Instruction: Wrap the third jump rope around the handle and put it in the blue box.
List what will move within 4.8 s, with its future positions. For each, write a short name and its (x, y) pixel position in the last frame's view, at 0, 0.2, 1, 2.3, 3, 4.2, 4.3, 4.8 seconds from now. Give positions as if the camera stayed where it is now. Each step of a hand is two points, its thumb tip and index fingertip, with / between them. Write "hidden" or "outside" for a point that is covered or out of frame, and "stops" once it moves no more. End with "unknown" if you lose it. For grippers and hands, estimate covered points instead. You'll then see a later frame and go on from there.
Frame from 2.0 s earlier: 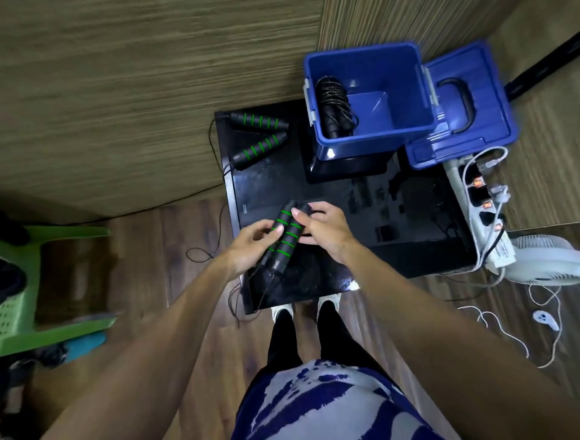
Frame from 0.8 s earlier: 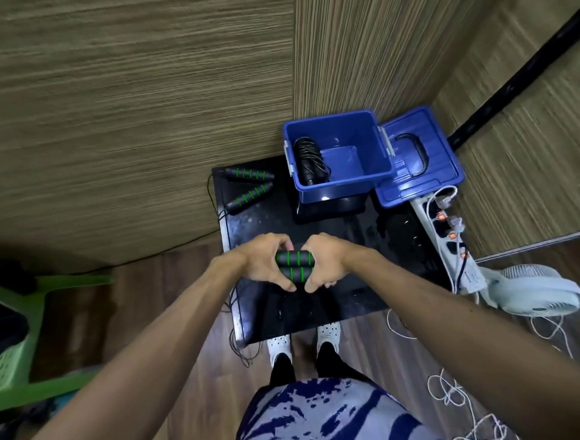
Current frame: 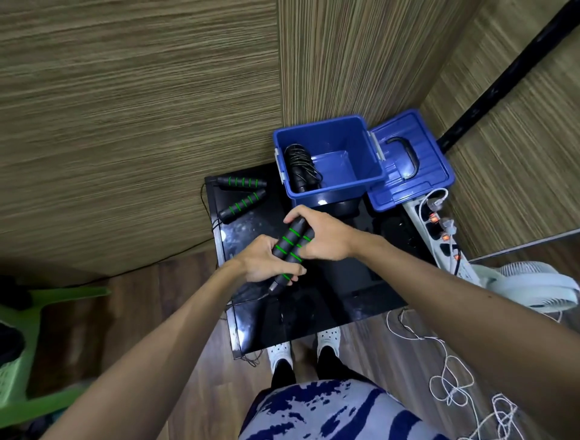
black jump rope with green-striped handles: (290, 249) (296, 251) (288, 229) (215, 263) (238, 233) (268, 201) (266, 196) (313, 228)
left hand: (298, 275)/(294, 269) (309, 272)/(305, 266) (266, 231)/(271, 255) (248, 292)/(242, 290) (265, 249)/(262, 249) (284, 186)/(281, 186) (281, 176)/(282, 181) (332, 208)/(338, 226)
right hand: (304, 250)/(288, 227) (286, 219)/(297, 233) (289, 239)/(291, 247) (300, 219)/(322, 216) (362, 196)/(380, 194) (304, 232)/(329, 255) (308, 232)/(332, 256) (330, 268)/(374, 260)

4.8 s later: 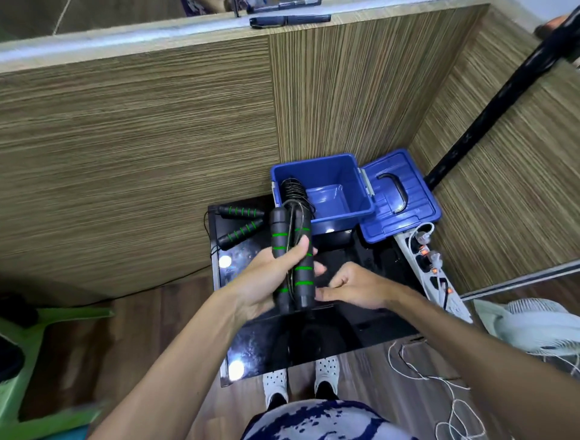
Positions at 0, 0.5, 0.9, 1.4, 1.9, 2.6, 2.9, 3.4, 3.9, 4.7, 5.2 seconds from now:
black jump rope with green-striped handles: (293, 258) (275, 287) (294, 315) (295, 323) (272, 300) (285, 284) (299, 336) (293, 333) (271, 276) (302, 325) (296, 322)
left hand: (308, 240)/(316, 256) (295, 278)/(298, 293) (319, 314)/(312, 318) (322, 333)/(317, 332) (294, 307)/(287, 304) (307, 301)/(313, 292) (308, 363)/(310, 365) (309, 347)/(311, 344) (291, 289)/(289, 286) (308, 361)/(314, 359) (307, 340)/(298, 337)
right hand: (307, 295)/(352, 290) (327, 279)/(365, 263) (329, 269)/(345, 266) (326, 281)/(350, 260) (290, 253)/(300, 267) (312, 273)/(342, 290) (330, 302)/(339, 297) (312, 282)/(319, 285) (310, 270)/(316, 293) (353, 317)/(345, 313) (314, 273)/(322, 280)

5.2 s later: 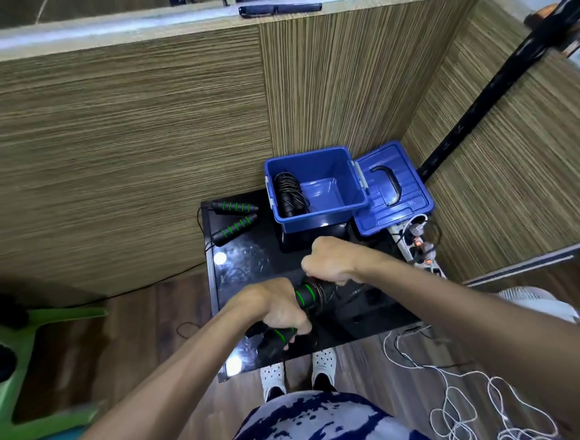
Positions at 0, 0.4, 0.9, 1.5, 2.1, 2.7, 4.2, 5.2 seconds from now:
black jump rope with green-striped handles: (292, 315) (277, 291) (289, 268) (313, 330) (280, 304) (304, 274) (317, 320) (290, 261)
left hand: (304, 333)/(294, 330) (295, 295)/(294, 302) (310, 288)/(310, 286) (316, 365)/(319, 363) (301, 316)/(302, 317) (315, 293)/(319, 292) (307, 348)/(305, 344) (301, 295)/(297, 293)
right hand: (310, 266)/(317, 273) (288, 257)/(303, 278) (316, 260)/(333, 291) (334, 297)/(343, 297) (294, 258)/(317, 264) (296, 245)/(310, 262) (305, 277)/(325, 280) (313, 275)/(339, 282)

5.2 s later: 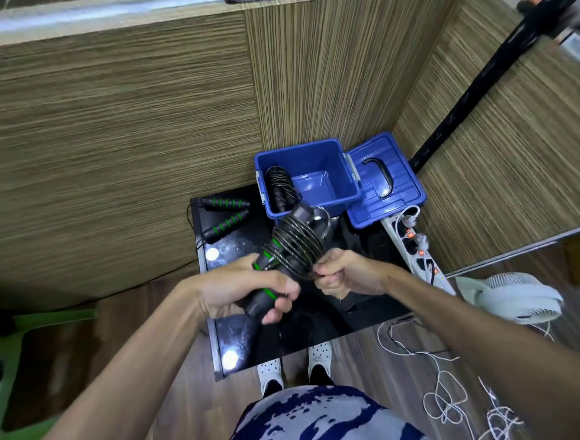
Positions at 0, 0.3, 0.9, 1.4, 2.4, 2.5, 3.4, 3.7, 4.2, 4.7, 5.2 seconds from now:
black jump rope with green-striped handles: (285, 259) (313, 317) (281, 261) (278, 239) (259, 221) (259, 222) (271, 235) (279, 223) (309, 171) (313, 174) (308, 189)
left hand: (297, 295)/(293, 293) (311, 353)/(305, 353) (303, 275)/(302, 282) (299, 280)/(302, 268) (272, 202)/(288, 224) (274, 206)/(291, 222) (285, 232)/(295, 249) (296, 225)/(302, 238) (319, 189)/(324, 186) (280, 179)/(264, 164) (271, 198)/(256, 167)
right hand: (308, 272)/(335, 279) (310, 294)/(320, 287) (280, 231)/(291, 231) (297, 261)/(307, 253) (294, 244)/(303, 246) (293, 240)/(301, 243) (287, 261)/(281, 259) (286, 221)/(276, 236) (290, 176)/(297, 187) (296, 174)/(309, 185) (301, 187)/(314, 192)

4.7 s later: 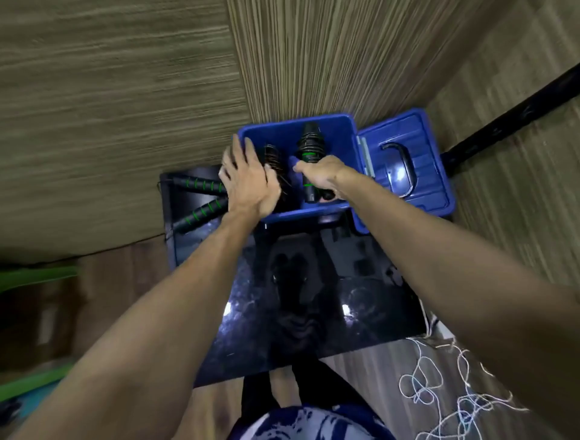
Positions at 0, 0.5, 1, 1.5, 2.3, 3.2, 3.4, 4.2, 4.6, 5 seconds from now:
black jump rope with green-striped handles: (314, 163) (307, 176) (304, 175) (304, 174) (306, 177) (307, 179) (307, 179) (304, 182) (308, 181) (309, 180)
left hand: (269, 169)/(249, 144) (257, 190)/(238, 147) (257, 189)/(238, 146) (259, 178)/(238, 144) (267, 169)/(238, 142) (266, 168)/(238, 142) (266, 168)/(238, 142) (270, 168)/(238, 142) stops
right hand: (291, 163)/(307, 176) (297, 175)/(314, 180) (296, 176)/(323, 171) (295, 178)/(324, 170) (300, 165)/(319, 163) (306, 171)/(307, 180) (303, 174)/(317, 167) (314, 178)/(319, 165) (312, 170)/(316, 159) (315, 162)/(320, 147)

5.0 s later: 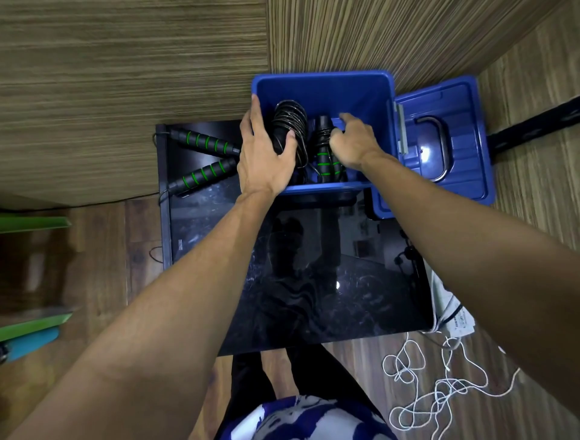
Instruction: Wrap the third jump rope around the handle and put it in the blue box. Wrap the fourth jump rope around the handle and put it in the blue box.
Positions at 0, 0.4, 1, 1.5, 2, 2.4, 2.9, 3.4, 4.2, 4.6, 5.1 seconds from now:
black jump rope with green-striped handles: (328, 151) (338, 147) (344, 144) stops
black jump rope with green-striped handles: (204, 160) (204, 160) (204, 160) (204, 160) (204, 160) (204, 160) (195, 159) (194, 172) (189, 192) (191, 155) (187, 169)
left hand: (290, 131)/(251, 94) (289, 131)/(251, 94) (288, 131)/(251, 95) (287, 131)/(251, 95) (271, 131)/(242, 106) (198, 168)/(181, 145) (183, 195)/(176, 176) (174, 188)/(162, 162) (188, 219)/(179, 182) (172, 180)/(165, 129) (222, 165)/(228, 180)
right hand: (340, 129)/(346, 112) (332, 132)/(343, 125) (333, 127)/(356, 112) (341, 128)/(348, 113) (328, 98)/(332, 94) (236, 145)/(234, 115) (220, 179)/(213, 137) (211, 194)/(210, 155) (216, 201)/(205, 180) (219, 204)/(231, 172) (145, 242)/(191, 207)

